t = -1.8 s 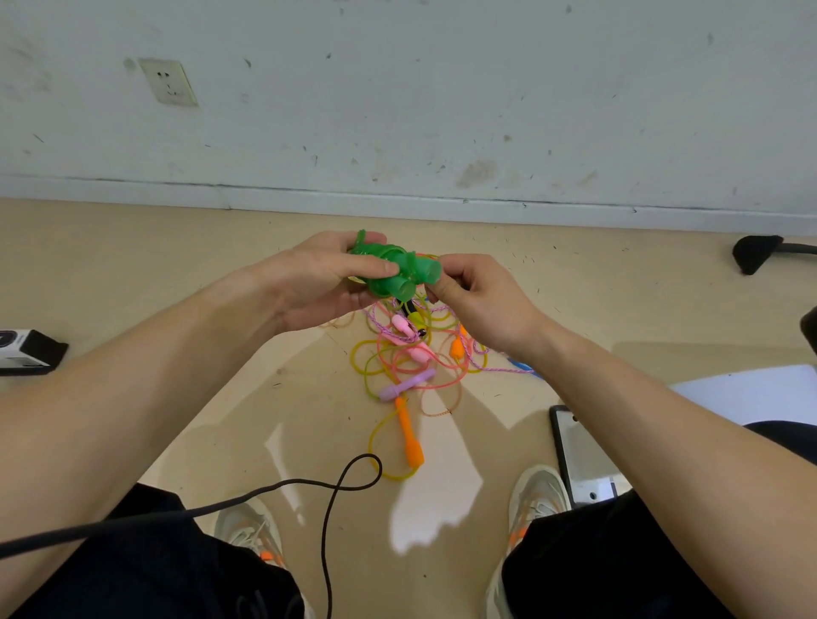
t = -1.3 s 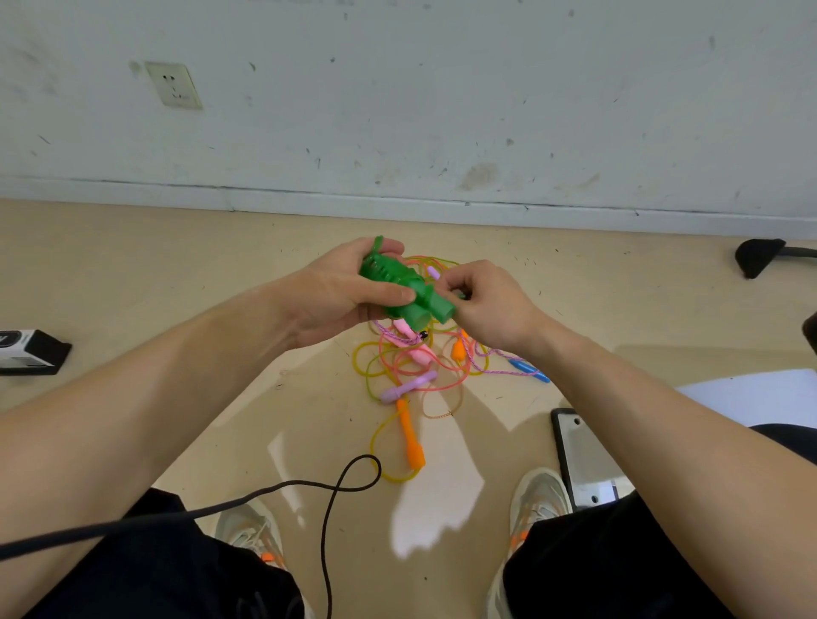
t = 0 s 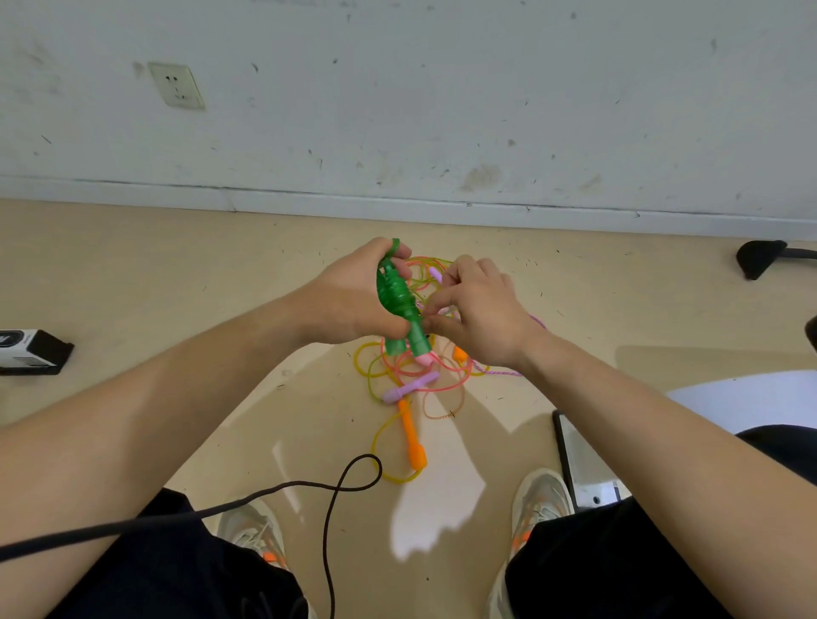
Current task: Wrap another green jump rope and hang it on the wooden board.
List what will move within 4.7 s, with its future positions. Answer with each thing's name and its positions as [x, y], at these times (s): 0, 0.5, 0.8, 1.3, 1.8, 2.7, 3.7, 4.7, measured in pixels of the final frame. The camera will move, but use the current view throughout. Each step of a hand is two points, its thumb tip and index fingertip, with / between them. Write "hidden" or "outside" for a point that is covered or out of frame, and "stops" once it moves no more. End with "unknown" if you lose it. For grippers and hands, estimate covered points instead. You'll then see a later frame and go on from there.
green jump rope: [397, 296] [409, 310] [411, 304] [429, 320] [431, 318] [433, 314] [430, 327] [418, 331]
left hand: [411, 331]/[413, 255] [420, 349]/[424, 266] [423, 344]/[422, 257] [444, 360]/[444, 277] [415, 266]/[439, 271] [418, 279]/[437, 276] [424, 288]/[423, 286] [426, 270]/[436, 263]
right hand: [416, 319]/[418, 321] [429, 316]/[418, 319] [436, 307]/[424, 294] [453, 266]/[429, 275] [456, 244]/[441, 277] [446, 247]/[444, 272] [424, 256]/[445, 278] [433, 282]/[436, 291]

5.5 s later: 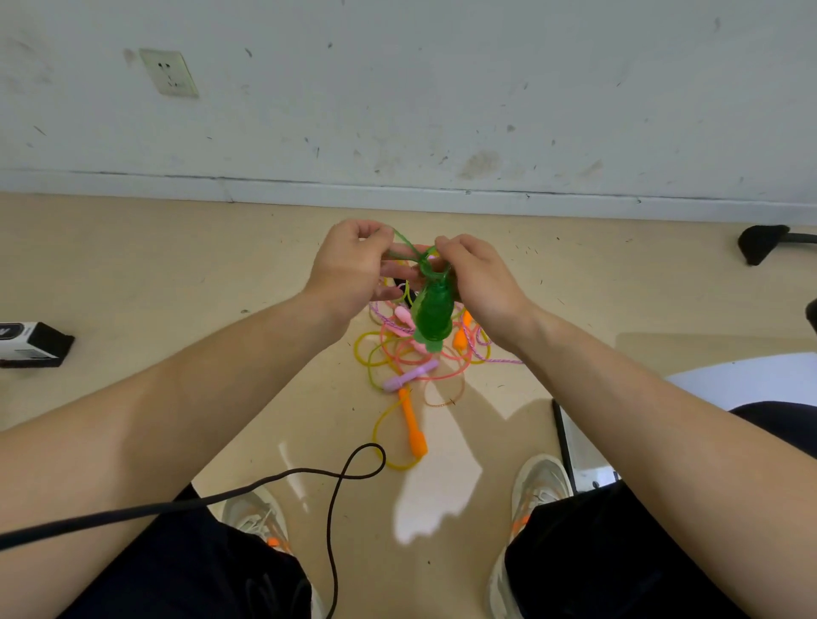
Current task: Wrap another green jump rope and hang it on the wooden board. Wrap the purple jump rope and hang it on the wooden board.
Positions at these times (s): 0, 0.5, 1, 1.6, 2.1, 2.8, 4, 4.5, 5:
green jump rope: [434, 306] [422, 282] [407, 293] [413, 309] [408, 292] [392, 115] hidden hidden outside
left hand: [385, 225]/[390, 234] [374, 227]/[376, 230] [369, 233]/[371, 237] [397, 230]/[398, 229] [411, 212]/[401, 198] [374, 73]/[377, 75] unknown
right hand: [429, 238]/[429, 265] [424, 255]/[414, 282] [406, 300]/[425, 320] [391, 303]/[395, 315] [417, 234]/[416, 253] [405, 73]/[395, 79] unknown

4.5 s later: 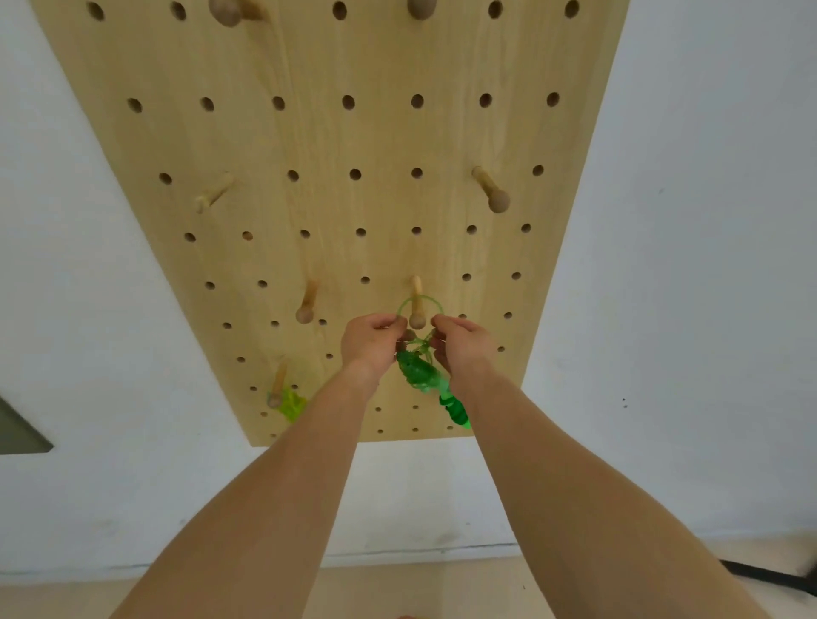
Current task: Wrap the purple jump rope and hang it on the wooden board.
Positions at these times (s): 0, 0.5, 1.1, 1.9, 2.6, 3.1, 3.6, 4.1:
left hand: [403, 320]/[407, 321] [409, 323]/[401, 317] [365, 382]/[343, 354] [390, 605]/[379, 580] outside outside outside outside
right hand: [437, 320]/[434, 322] [441, 321]/[441, 318] [454, 358]/[456, 329] [419, 594]/[421, 570] outside outside outside outside

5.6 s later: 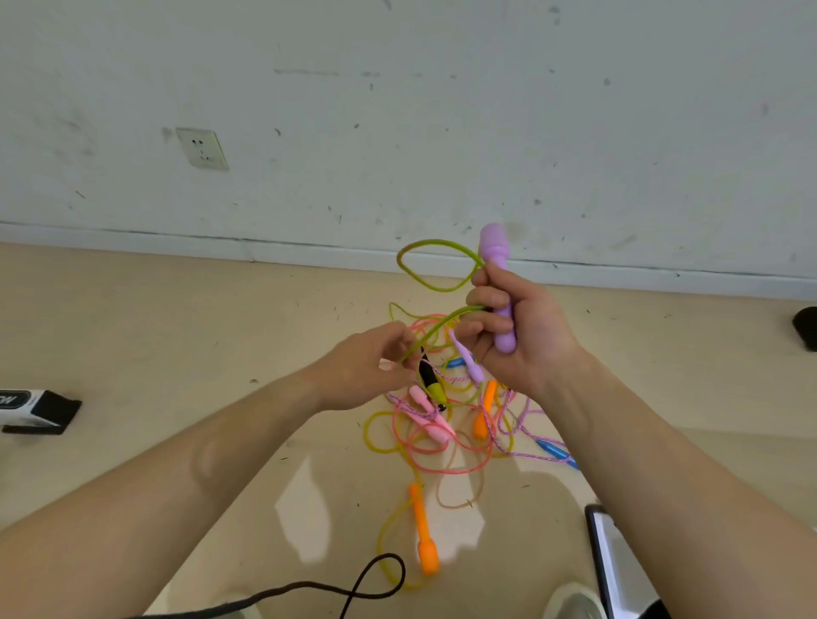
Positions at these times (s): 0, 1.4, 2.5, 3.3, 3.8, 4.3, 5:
purple-handled jump rope with yellow-green cord: [495, 288] [478, 288] [428, 349] [570, 295] [453, 338] [526, 277] [444, 337]
left hand: [413, 375]/[414, 362] [425, 417]/[454, 382] [370, 280]/[364, 265] [390, 367]/[403, 373] [354, 240]/[357, 235] [431, 413]/[419, 417] [344, 229]/[353, 229]
right hand: [483, 264]/[484, 278] [462, 259]/[462, 277] [409, 341]/[398, 369] [560, 261]/[543, 273] [432, 334]/[413, 354] [503, 244]/[498, 255] [423, 343]/[417, 359]

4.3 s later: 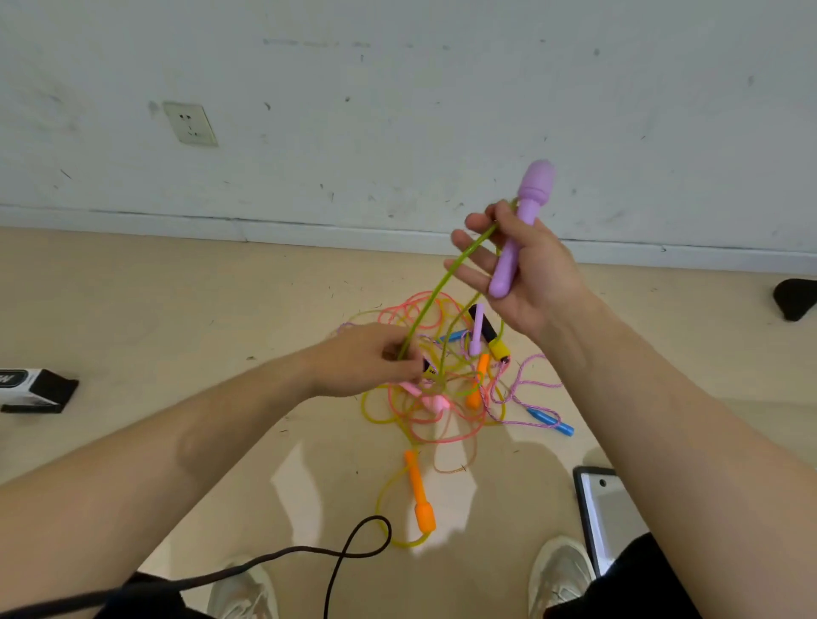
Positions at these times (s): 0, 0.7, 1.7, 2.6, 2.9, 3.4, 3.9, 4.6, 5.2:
purple-handled jump rope with yellow-green cord: [516, 236] [438, 296] [439, 311] [442, 319] [417, 341] [386, 357] [386, 357] [412, 369] [438, 388]
left hand: [427, 369]/[415, 375] [340, 193]/[348, 192] [364, 232]/[377, 230] [401, 292]/[418, 306] [391, 279]/[414, 297] [422, 292]/[426, 319] [436, 342]/[438, 335] [422, 328]/[439, 338] [445, 324]/[477, 339]
right hand: [494, 205]/[489, 215] [418, 302]/[413, 318] [418, 304]/[409, 330] [519, 247]/[506, 265] [452, 270]/[445, 323] [395, 329]/[405, 376] [438, 308]/[427, 344] [462, 303]/[451, 298] [464, 298]/[458, 290]

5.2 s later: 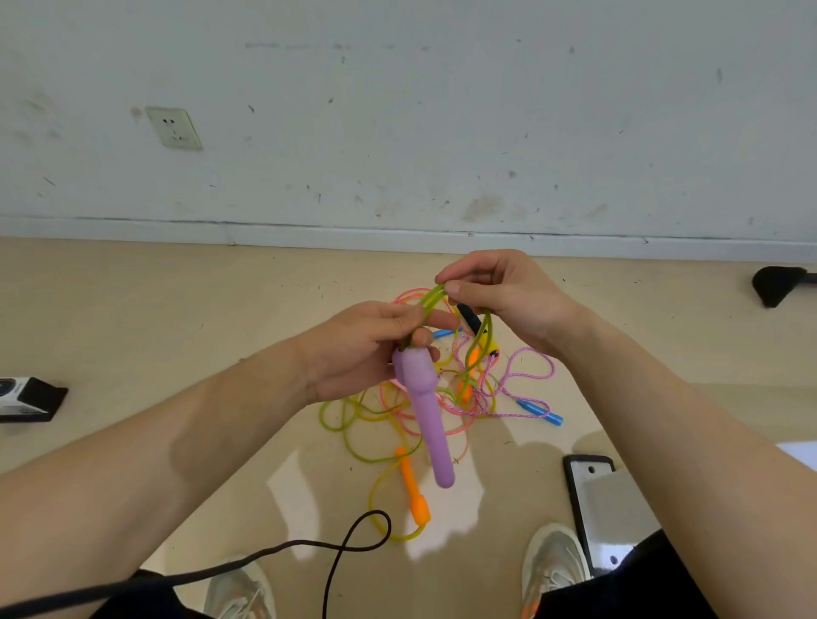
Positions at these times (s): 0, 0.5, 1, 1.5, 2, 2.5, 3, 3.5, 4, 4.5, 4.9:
purple-handled jump rope with yellow-green cord: [421, 376] [416, 372] [380, 328] [376, 320] [379, 341] [390, 341] [391, 303] [394, 305] [404, 297] [388, 355] [399, 370]
left hand: [426, 314]/[458, 328] [413, 299]/[431, 315] [359, 269]/[377, 276] [375, 282]/[390, 280] [394, 279]/[402, 264] [384, 299]/[396, 265] [386, 276]/[387, 266] [382, 285]/[374, 259] [387, 265]/[394, 245] [384, 326]/[406, 295] [406, 356]/[410, 306]
right hand: [445, 290]/[438, 282] [434, 289]/[441, 295] [412, 323]/[399, 338] [386, 301]/[398, 350] [395, 318]/[386, 352] [401, 314]/[395, 351] [393, 343]/[375, 297] [373, 356]/[365, 343] [391, 341]/[403, 371] [414, 342]/[409, 367] [418, 351]/[421, 381]

